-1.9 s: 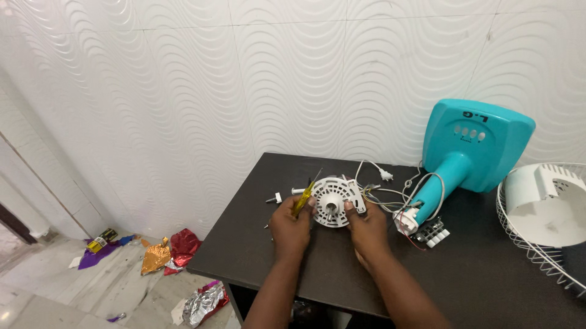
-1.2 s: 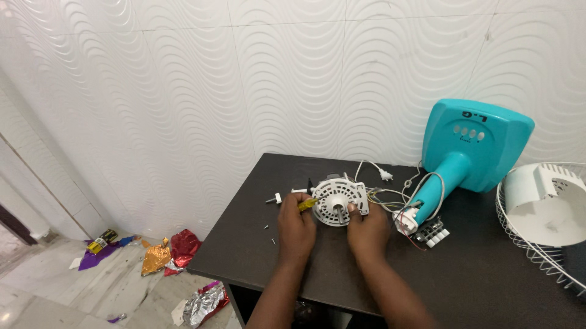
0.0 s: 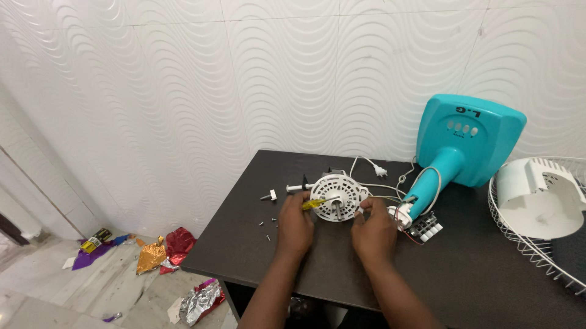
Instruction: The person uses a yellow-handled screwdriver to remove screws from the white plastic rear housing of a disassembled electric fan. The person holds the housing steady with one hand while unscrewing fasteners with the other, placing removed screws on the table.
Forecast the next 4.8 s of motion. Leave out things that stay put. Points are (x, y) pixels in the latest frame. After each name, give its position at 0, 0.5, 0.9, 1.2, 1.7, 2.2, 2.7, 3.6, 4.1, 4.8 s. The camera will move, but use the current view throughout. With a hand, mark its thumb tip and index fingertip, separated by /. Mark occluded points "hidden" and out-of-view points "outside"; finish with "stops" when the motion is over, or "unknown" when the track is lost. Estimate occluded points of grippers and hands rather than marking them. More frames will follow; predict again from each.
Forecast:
yellow-handled screwdriver: (316, 203) (311, 204) (323, 213) (325, 221) (315, 208) (306, 202) stops
left hand: (303, 210)/(309, 195) (304, 197)/(305, 197) (312, 203)/(315, 195) (321, 206)/(324, 197) (307, 208)/(307, 184) (311, 193)/(308, 201) (313, 193)/(313, 196) (311, 198)/(310, 199) (313, 196)/(315, 205) (314, 197)/(318, 206)
right hand: (357, 213)/(365, 204) (357, 209)/(361, 206) (338, 208)/(341, 206) (323, 212)/(327, 201) (350, 200)/(349, 200) (341, 200)/(343, 194) (343, 200)/(345, 195) (360, 186)/(358, 189) (340, 199)/(345, 195) (338, 198)/(344, 198)

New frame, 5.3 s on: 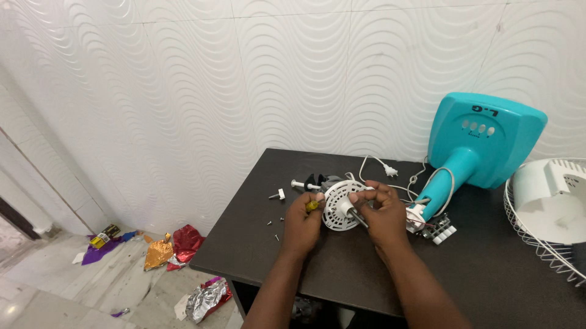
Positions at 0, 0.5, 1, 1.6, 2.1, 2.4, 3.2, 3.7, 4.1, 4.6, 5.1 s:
yellow-handled screwdriver: (312, 206) (313, 206) (312, 205) (296, 210) (322, 217) (364, 202) (362, 208) (354, 209) (354, 209) (351, 214) (353, 214)
fan motor with white perforated housing: (344, 205) (345, 204) (344, 205) (342, 203) (346, 197) (345, 202) (334, 198) stops
left hand: (323, 195)/(327, 206) (324, 197)/(329, 206) (322, 199)/(326, 205) (306, 188)/(310, 190) (332, 205)/(321, 184) (343, 208)/(328, 181) (324, 197)/(311, 190) (324, 197)/(313, 180) stops
right hand: (350, 197)/(354, 196) (349, 196)/(354, 195) (355, 193)/(355, 196) (361, 196)/(359, 194) (323, 226)/(323, 206) (373, 198)/(364, 195) (354, 205)/(362, 200) (348, 210)/(354, 200) (347, 210)/(354, 201) (334, 211)/(345, 207) (343, 207)/(361, 223)

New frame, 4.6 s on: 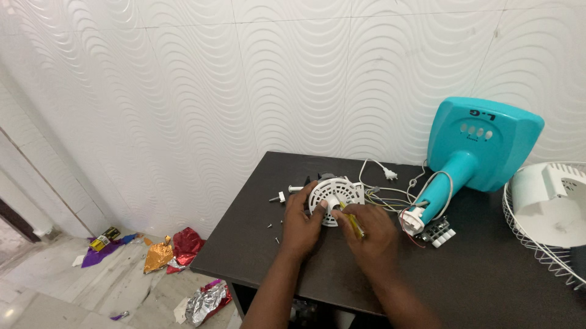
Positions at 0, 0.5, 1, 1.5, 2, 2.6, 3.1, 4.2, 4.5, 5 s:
right hand: (334, 215)/(345, 210) (343, 211)/(361, 227) (343, 213)/(352, 205) (333, 219)/(345, 212) (341, 214)/(357, 229) (341, 214)/(352, 209) (333, 220)/(344, 213) (340, 215)/(356, 221) (340, 216)/(354, 209) (342, 215)/(361, 229)

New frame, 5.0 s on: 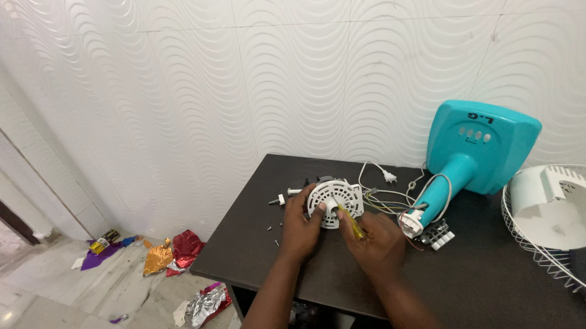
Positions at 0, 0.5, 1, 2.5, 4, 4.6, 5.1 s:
right hand: (342, 216)/(360, 230) (339, 221)/(347, 211) (347, 211)/(361, 206) (342, 216)/(354, 210) (345, 213)/(362, 228) (341, 217)/(357, 227) (339, 222)/(344, 211)

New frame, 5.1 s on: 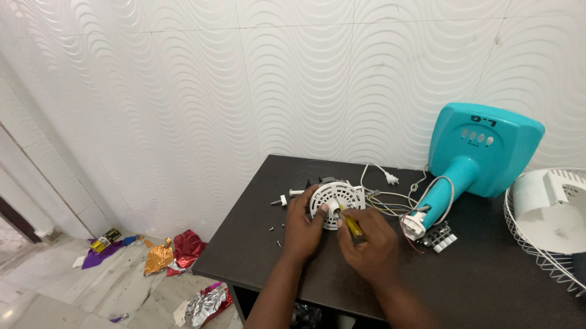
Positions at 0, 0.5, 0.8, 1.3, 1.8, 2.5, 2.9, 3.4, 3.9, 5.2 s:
right hand: (340, 222)/(346, 212) (342, 218)/(356, 210) (344, 218)/(352, 210) (337, 220)/(348, 213) (346, 215)/(366, 230) (344, 217)/(360, 231) (337, 217)/(347, 211) (345, 215)/(362, 227) (350, 212)/(365, 217) (350, 219)/(357, 209)

